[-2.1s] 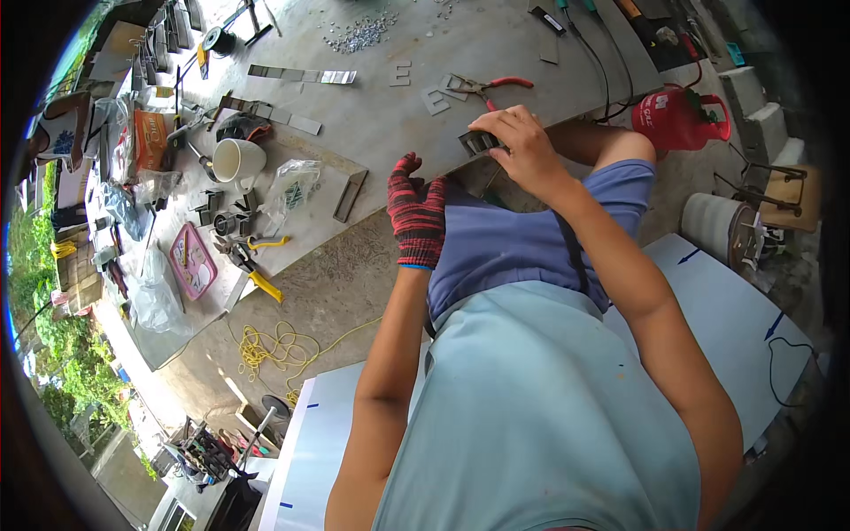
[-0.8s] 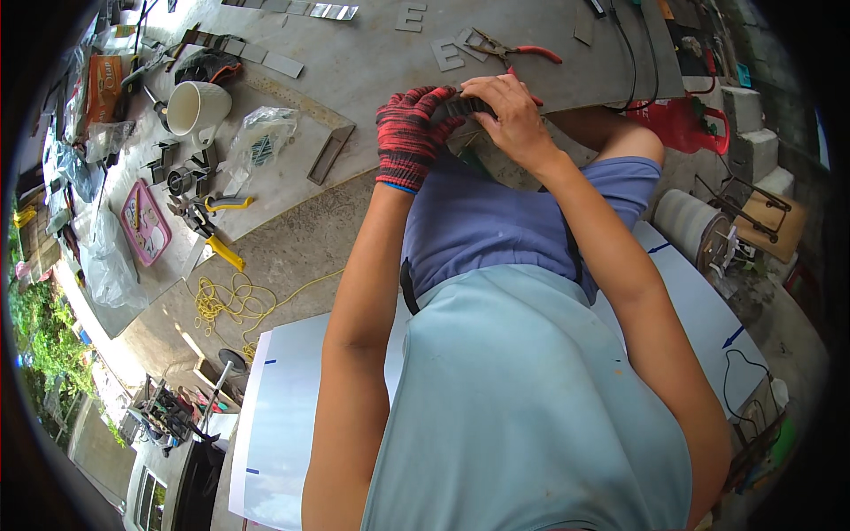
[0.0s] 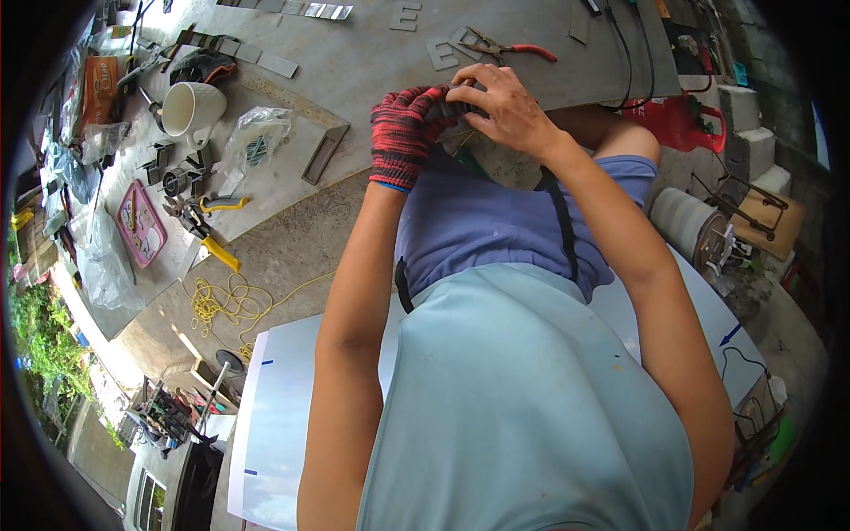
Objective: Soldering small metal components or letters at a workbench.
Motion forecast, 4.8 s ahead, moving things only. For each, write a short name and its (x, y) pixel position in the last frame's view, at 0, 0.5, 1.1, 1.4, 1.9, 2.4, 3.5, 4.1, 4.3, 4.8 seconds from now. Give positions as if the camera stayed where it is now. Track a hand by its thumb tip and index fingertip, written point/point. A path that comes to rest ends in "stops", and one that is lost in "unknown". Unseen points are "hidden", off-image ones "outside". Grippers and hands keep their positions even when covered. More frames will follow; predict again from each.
left hand: (450, 121)/(442, 91) (450, 120)/(443, 90) (449, 120)/(439, 92) (444, 122)/(439, 87) (414, 118)/(420, 88) (410, 104)/(406, 89) (443, 103)/(415, 90) (442, 102)/(426, 89) stops

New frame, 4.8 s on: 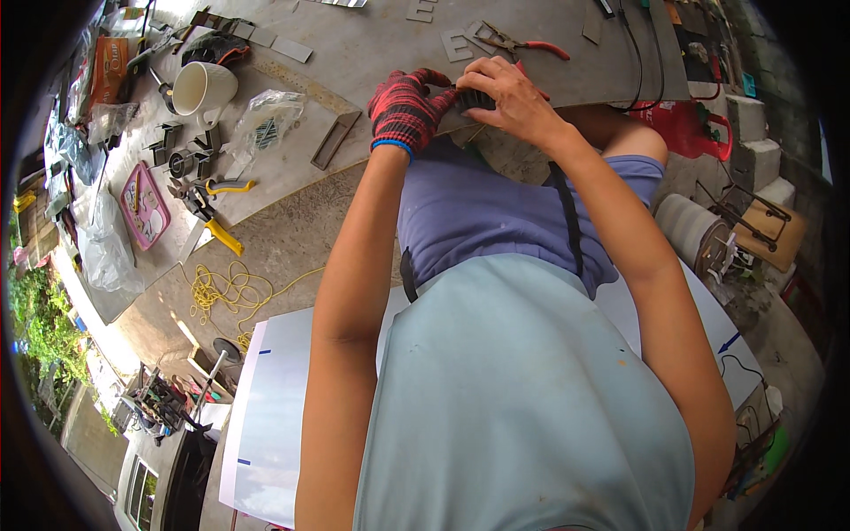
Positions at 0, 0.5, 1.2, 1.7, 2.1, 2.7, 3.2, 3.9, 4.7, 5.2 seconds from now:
left hand: (456, 96)/(439, 83) (455, 95)/(441, 82) (450, 96)/(440, 82) (451, 100)/(440, 82) (451, 98)/(438, 82) (425, 89)/(429, 78) (456, 98)/(441, 83) stops

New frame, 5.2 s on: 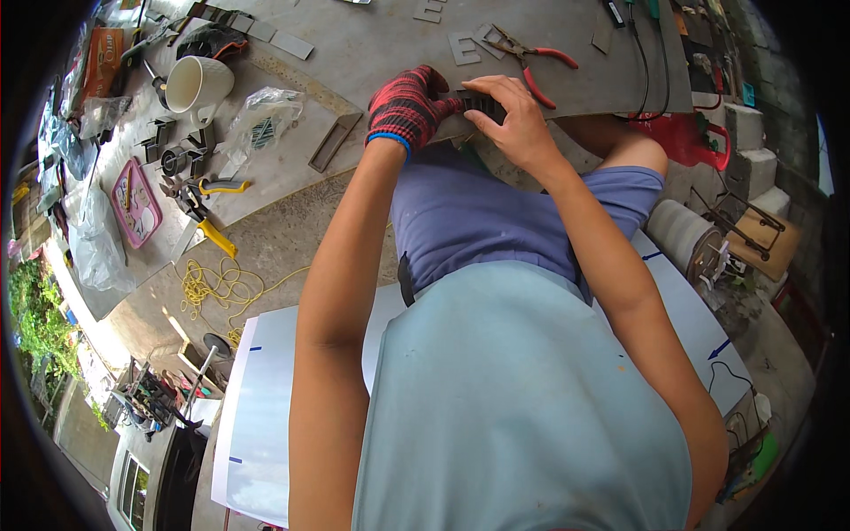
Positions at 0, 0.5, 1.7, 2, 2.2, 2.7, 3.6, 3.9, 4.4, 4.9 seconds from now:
small metal channel letter E: (479, 105) (481, 104) (472, 120) (468, 122) stops
left hand: (457, 105)/(435, 88) (461, 104)/(440, 84) (473, 148)/(447, 123) (470, 147)/(450, 126) (469, 146)/(452, 126) (471, 149)/(458, 127) (468, 149)/(460, 124) (467, 151)/(459, 126) (461, 150)/(455, 128) (459, 150)/(455, 128)
right hand: (471, 114)/(469, 84) (472, 116)/(464, 86) (469, 117)/(490, 103) (478, 112)/(482, 101) (476, 115)/(478, 106) stops

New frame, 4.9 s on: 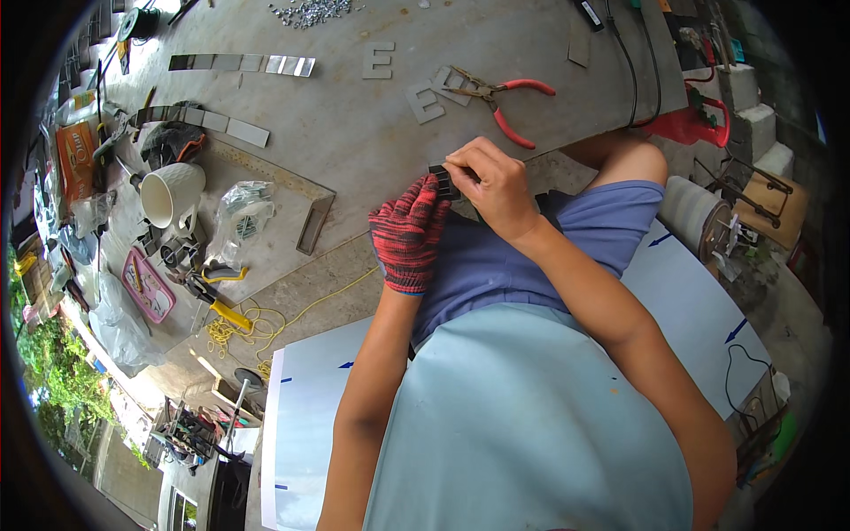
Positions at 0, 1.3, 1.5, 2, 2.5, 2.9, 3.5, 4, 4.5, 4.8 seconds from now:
left hand: (441, 203)/(432, 182) (444, 208)/(431, 181) (443, 209)/(431, 182) (445, 197)/(430, 172) (441, 192)/(427, 166) (440, 193)/(427, 168) (444, 198)/(430, 173) stops
right hand: (453, 167)/(457, 162) (461, 172)/(459, 154) (472, 168)/(468, 152) (497, 126)/(489, 113) (525, 119)/(520, 107) (554, 49)/(551, 40) outside outside outside outside

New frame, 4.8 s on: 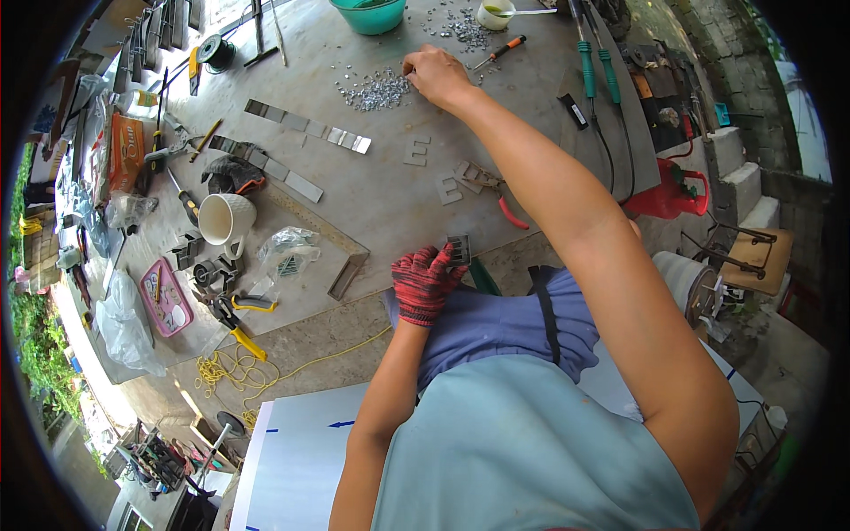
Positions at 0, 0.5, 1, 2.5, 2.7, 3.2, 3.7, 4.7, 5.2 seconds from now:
thin metal flux applicator strip: (529, 13) hidden hidden (519, 12) (523, 12) (526, 80) (515, 228) (501, 237) (491, 248)
right hand: (412, 74)/(406, 73) (437, 98)/(443, 95) (462, 235)/(463, 228) (516, 17)/(533, 14) (512, 8)/(523, 6) (554, 13)/(552, 12) (532, 217)/(525, 208) (514, 226)/(506, 222) (497, 242)/(493, 235)

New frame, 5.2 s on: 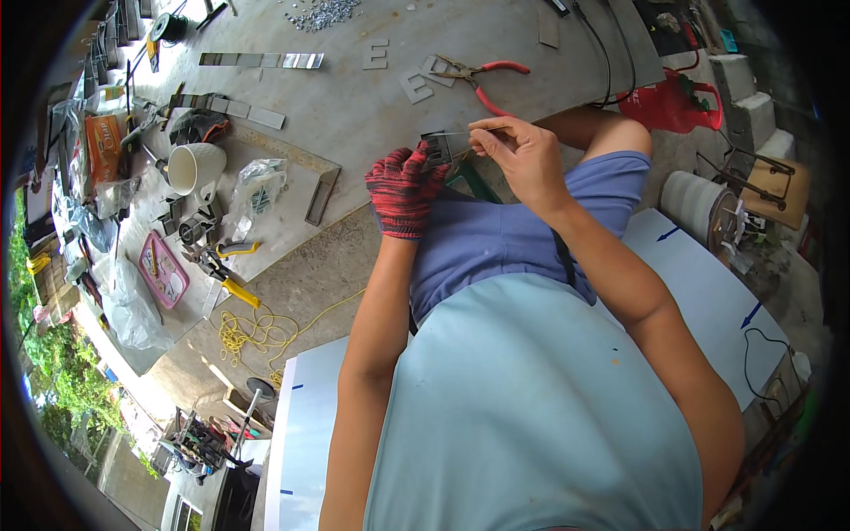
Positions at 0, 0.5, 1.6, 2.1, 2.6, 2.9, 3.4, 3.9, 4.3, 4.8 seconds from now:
thin metal flux applicator strip: (464, 133) (425, 145) (442, 133) (452, 131) (446, 133) (451, 133) (439, 131) stops
right hand: (478, 133)/(473, 128) (431, 152)/(432, 142) (442, 139)/(443, 127) (449, 140)/(450, 130) (448, 140)/(446, 129) (450, 140)/(452, 132) (440, 137)/(443, 131) (446, 137)/(447, 127) stops

